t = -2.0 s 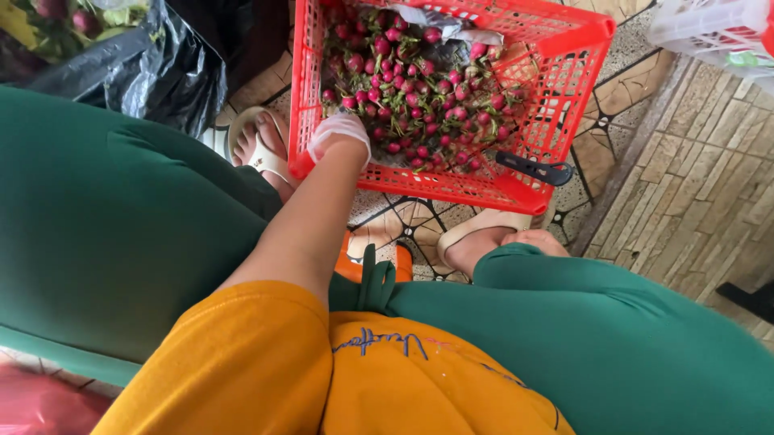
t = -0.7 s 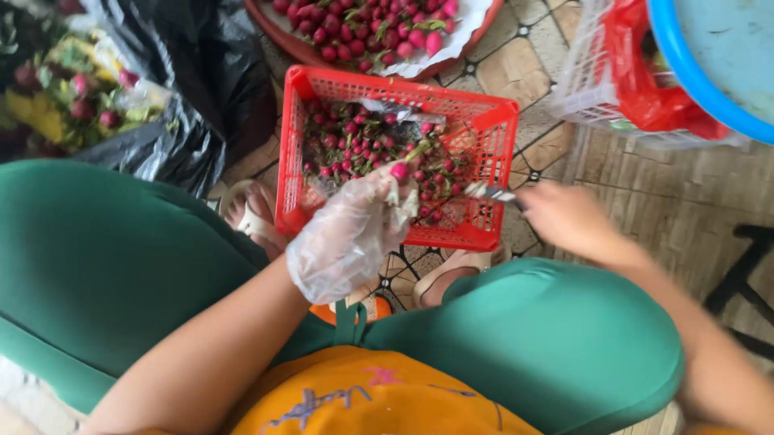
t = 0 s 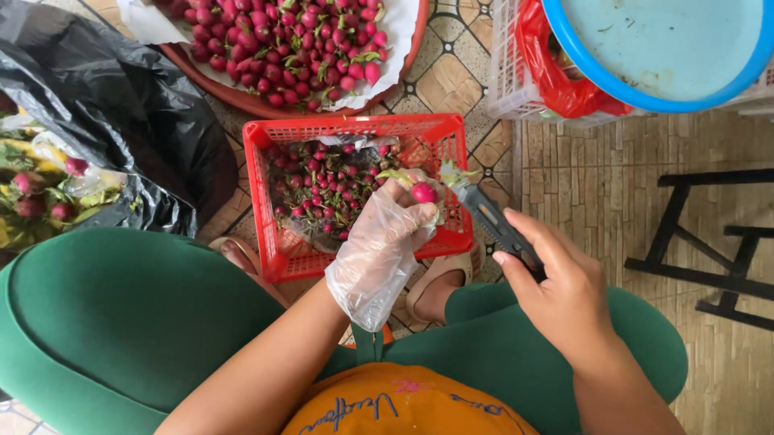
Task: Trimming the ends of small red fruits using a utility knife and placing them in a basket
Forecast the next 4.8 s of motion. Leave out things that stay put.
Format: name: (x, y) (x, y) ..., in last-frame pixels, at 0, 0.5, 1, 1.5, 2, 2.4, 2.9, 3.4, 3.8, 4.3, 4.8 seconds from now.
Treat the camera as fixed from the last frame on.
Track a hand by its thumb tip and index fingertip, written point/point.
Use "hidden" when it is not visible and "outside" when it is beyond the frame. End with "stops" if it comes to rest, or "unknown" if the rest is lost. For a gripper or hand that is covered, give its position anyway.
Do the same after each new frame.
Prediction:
black utility knife: (493, 222) (477, 227) (487, 224) (484, 233) (480, 236) (476, 237) (472, 234) (484, 227) (478, 233) stops
small red radish with stem: (423, 192) (420, 199) (422, 196) (418, 202) (415, 202) (411, 206) (413, 210) (414, 211) (422, 214) (428, 219) (426, 224)
left hand: (434, 206)/(423, 185) (429, 214)/(416, 191) (423, 207)/(430, 186) (431, 208)/(432, 200) (421, 204)/(434, 197) (422, 208)/(433, 204) (429, 214)/(438, 218) (419, 219)/(438, 201) (416, 223)/(434, 190) stops
right hand: (504, 252)/(511, 216) (488, 257)/(494, 220) (500, 255)/(504, 221) (501, 266)/(503, 229) (501, 265)/(494, 232) (499, 266)/(492, 232) (494, 262)/(489, 230) (505, 257)/(494, 228) (503, 262)/(491, 232) (502, 264)/(488, 236) (503, 261)/(494, 232)

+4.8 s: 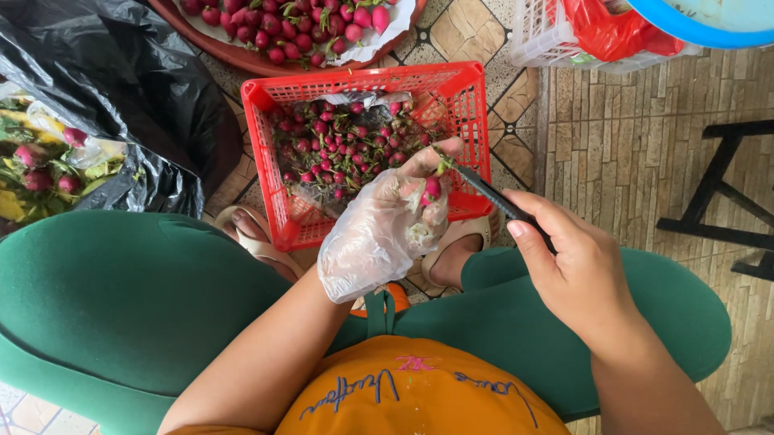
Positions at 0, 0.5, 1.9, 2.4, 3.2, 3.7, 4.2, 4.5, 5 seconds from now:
black utility knife: (493, 196) (496, 191) (509, 185) (535, 189) (563, 201) (552, 198) (543, 194) (540, 196) (538, 199)
small red radish with stem: (433, 187) (428, 157) (410, 144) (356, 65) hidden hidden hidden hidden hidden
left hand: (423, 185)/(444, 150) (428, 170)/(438, 141) (393, 142)/(424, 140) (360, 76)/(356, 55) (308, 156)/(314, 155) (330, 212)/(328, 190) (320, 176)/(319, 169) (344, 181)/(357, 149) (367, 212)/(400, 196)
right hand: (520, 227)/(511, 194) (515, 228)/(518, 187) (528, 222)/(534, 182) (551, 225)/(562, 186) (576, 237)/(588, 201) (565, 230)/(576, 196) (559, 229)/(567, 194) (556, 230)/(566, 194) (552, 233)/(562, 196)

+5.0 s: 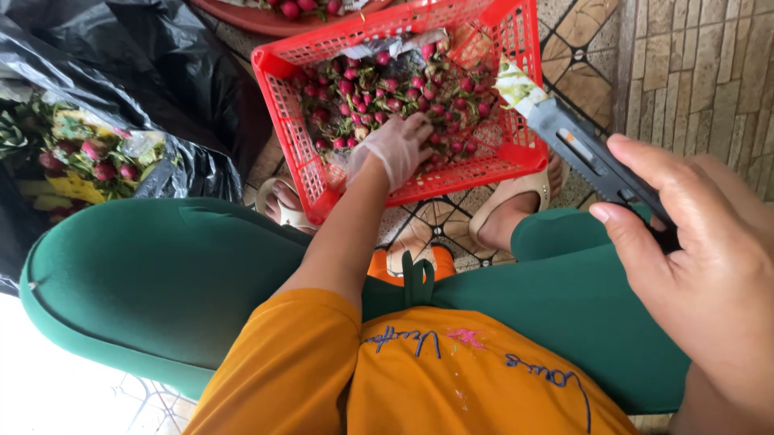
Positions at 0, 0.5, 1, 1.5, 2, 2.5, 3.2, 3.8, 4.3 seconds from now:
black utility knife: (584, 150) (588, 147) (585, 148) (581, 146) (576, 140) (624, 159) (541, 186) (511, 159) (505, 165)
small red radish with stem: hidden hidden hidden hidden hidden (421, 75) (437, 147) (409, 143) (416, 130)
left hand: (398, 170)/(435, 148) (368, 108)/(372, 78) (364, 152)/(375, 132) (379, 142)/(371, 152) (382, 153)/(380, 146) (408, 55)/(419, 67) (457, 169)/(436, 135) (426, 167)/(407, 126) (422, 153)/(421, 107)
right hand: (603, 196)/(620, 143) (609, 196)/(625, 142) (608, 196)/(623, 143) (605, 194)/(620, 144) (614, 191)/(622, 137) (655, 217)/(673, 154) (569, 230)/(575, 181) (544, 206)/(544, 157) (542, 214)/(541, 164)

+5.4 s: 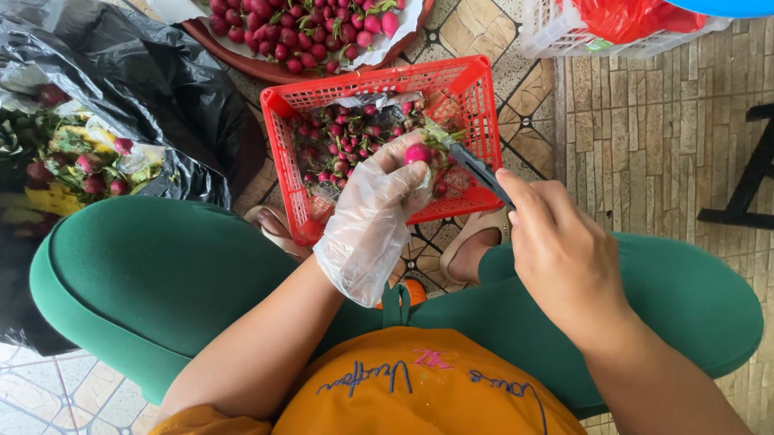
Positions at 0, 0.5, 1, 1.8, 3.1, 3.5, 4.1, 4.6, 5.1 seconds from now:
black utility knife: (480, 173) (475, 173) (475, 177) (479, 172) (483, 167) (470, 179) (485, 160) (472, 165) (467, 182)
small red radish with stem: (417, 155) (417, 156) (418, 160) (414, 162) (404, 163) (413, 158) (417, 167) stops
left hand: (423, 165)/(430, 140) (420, 161)/(427, 134) (426, 176)/(416, 137) (424, 173)/(405, 122) (419, 177)/(397, 119) (408, 160)/(403, 129) (408, 163)/(412, 136) (407, 152)/(413, 133) (407, 153)/(411, 136)
right hand: (524, 215)/(503, 181) (523, 216)/(501, 181) (522, 221)/(499, 181) (524, 218)/(502, 178) (524, 220)/(512, 172) (513, 218)/(496, 179) (520, 211)/(508, 169) (515, 216)/(499, 174) (509, 220)/(487, 181)

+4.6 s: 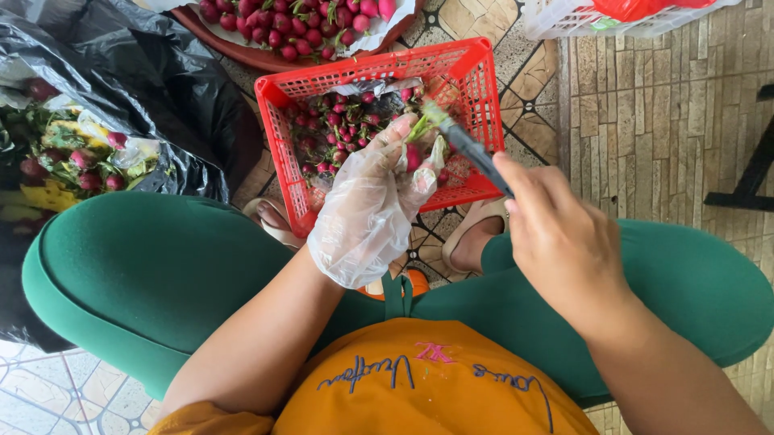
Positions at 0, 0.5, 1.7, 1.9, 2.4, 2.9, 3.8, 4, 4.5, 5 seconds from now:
black utility knife: (474, 152) (468, 170) (486, 167) (485, 170) (486, 190) (484, 163) (482, 180) (501, 163) (489, 175) (506, 153)
small red radish with stem: (412, 157) (413, 159) (416, 166) (413, 160) (409, 159) (413, 162) (404, 170) (409, 174) (408, 173) (399, 173)
left hand: (406, 140)/(411, 120) (406, 141)/(410, 123) (410, 163)/(411, 111) (407, 151)/(408, 113) (404, 132)/(409, 112) (408, 133)/(409, 112) (409, 147)/(424, 119) (413, 162)/(429, 121) (412, 141)/(419, 114) (398, 162)/(423, 108)
right hand: (519, 205)/(502, 161) (513, 209)/(490, 169) (505, 209)/(499, 172) (509, 210)/(496, 179) (501, 215)/(491, 179) (506, 201)/(503, 171) (506, 206)/(497, 178) (518, 195)/(517, 166) (509, 204)/(501, 174) (527, 194)/(526, 160)

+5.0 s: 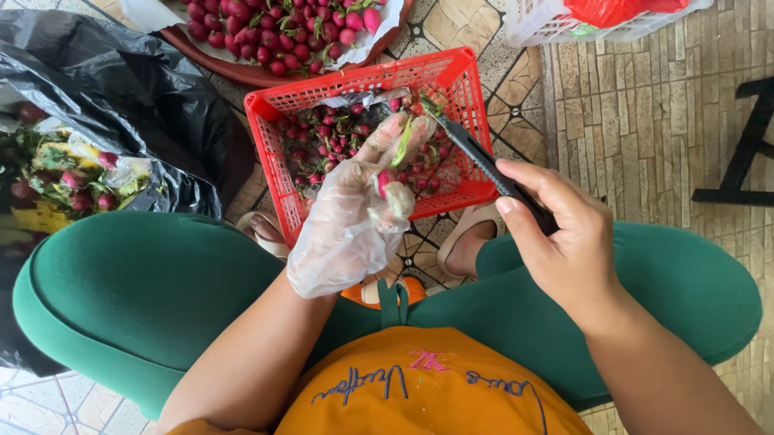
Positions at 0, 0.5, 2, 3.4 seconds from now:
black utility knife: (485, 161) (550, 136) (509, 168) hidden
small red radish with stem: (382, 184) (358, 138) hidden hidden
left hand: (380, 173)/(403, 120) (350, 115)/(343, 101) (301, 27)/(315, 34) outside/(276, 10)
right hand: (507, 199)/(505, 166) (565, 185)/(574, 145) (529, 189)/(523, 161) (411, 109)/(420, 110)

